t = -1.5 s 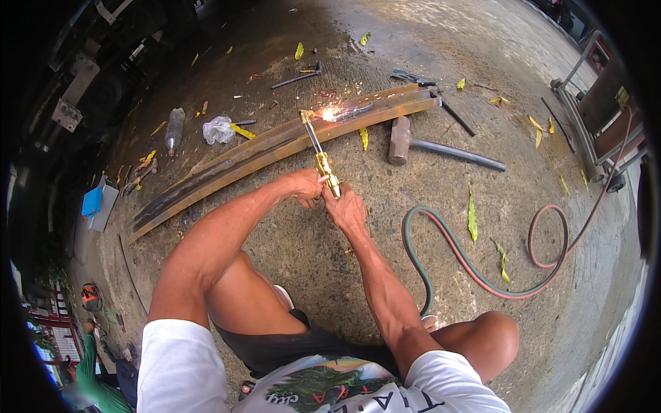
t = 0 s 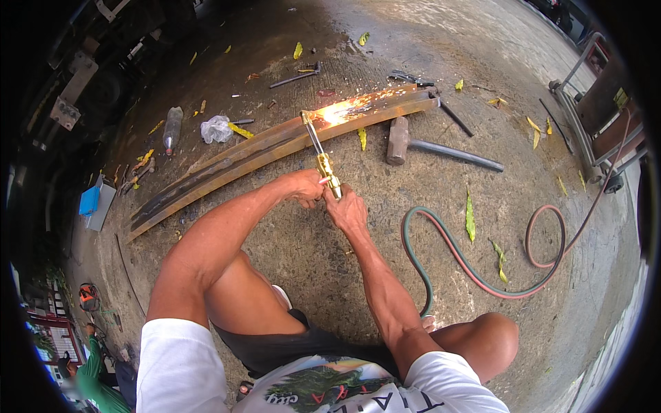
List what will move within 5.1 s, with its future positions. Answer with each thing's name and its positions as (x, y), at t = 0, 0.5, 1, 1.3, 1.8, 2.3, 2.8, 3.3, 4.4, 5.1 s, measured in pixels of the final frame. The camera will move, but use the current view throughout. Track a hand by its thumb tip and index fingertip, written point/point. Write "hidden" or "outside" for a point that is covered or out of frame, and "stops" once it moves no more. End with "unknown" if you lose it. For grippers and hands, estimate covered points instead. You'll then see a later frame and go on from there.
brass cutting torch with hoses: (329, 176) (335, 171) (389, 159) (389, 166) (370, 171) (376, 162) (372, 163) stops
small pink and yellow lighter: hidden hidden (334, 186) (330, 189) (326, 188) (341, 171) stops
left hand: (320, 197)/(318, 199) (326, 192)/(326, 194) (326, 203)/(315, 200) (325, 202)/(326, 195) (324, 203)/(326, 196) (351, 184)/(349, 178) (354, 187)/(353, 188) (354, 185)/(347, 191) (352, 189)/(350, 192) (354, 185)/(343, 191)
right hand: (326, 189)/(341, 195) (331, 182)/(343, 191) (409, 154)/(379, 165) (414, 157)/(384, 164) (392, 158)/(364, 169) (394, 147)/(369, 162) (390, 148)/(365, 164) stops

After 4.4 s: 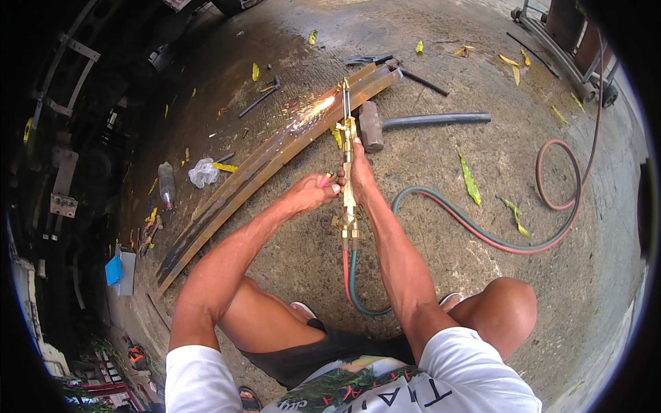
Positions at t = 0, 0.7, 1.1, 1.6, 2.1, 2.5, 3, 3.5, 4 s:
brass cutting torch with hoses: (348, 161) (349, 161) (351, 162) (361, 165) stops
right hand: (359, 139)/(343, 162) (360, 139)/(343, 163) (361, 140)/(345, 164) (377, 147)/(354, 167) stops

